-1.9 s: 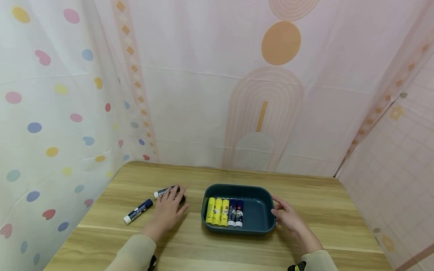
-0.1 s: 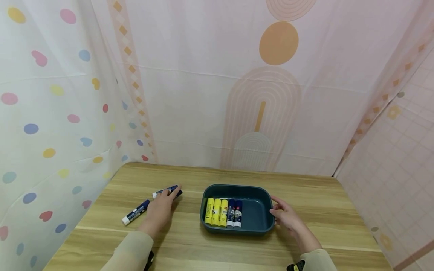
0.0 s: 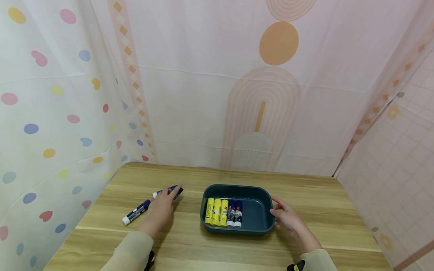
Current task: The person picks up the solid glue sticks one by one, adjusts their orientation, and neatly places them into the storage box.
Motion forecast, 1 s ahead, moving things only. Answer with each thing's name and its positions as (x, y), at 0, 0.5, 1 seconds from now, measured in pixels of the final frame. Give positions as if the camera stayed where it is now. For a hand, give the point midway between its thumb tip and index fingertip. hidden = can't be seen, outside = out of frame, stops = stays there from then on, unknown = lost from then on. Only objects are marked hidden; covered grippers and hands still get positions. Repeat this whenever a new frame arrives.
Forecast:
dark blue glue stick with white base: (176, 195) (185, 198) (196, 190)
left hand: (169, 191) (177, 187) (186, 180)

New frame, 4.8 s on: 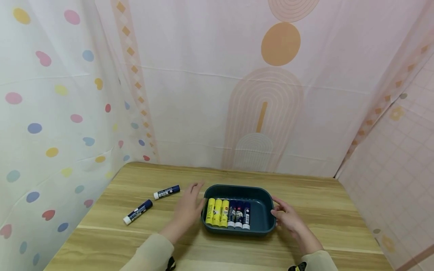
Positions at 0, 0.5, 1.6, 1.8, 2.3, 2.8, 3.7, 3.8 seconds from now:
dark blue glue stick with white base: (138, 212) (138, 212) (143, 210) (145, 208) (149, 204) (163, 205) (205, 198) (210, 199)
left hand: (195, 189) (162, 195) (135, 204) (135, 203) (143, 195) (155, 197) (198, 189) (203, 190)

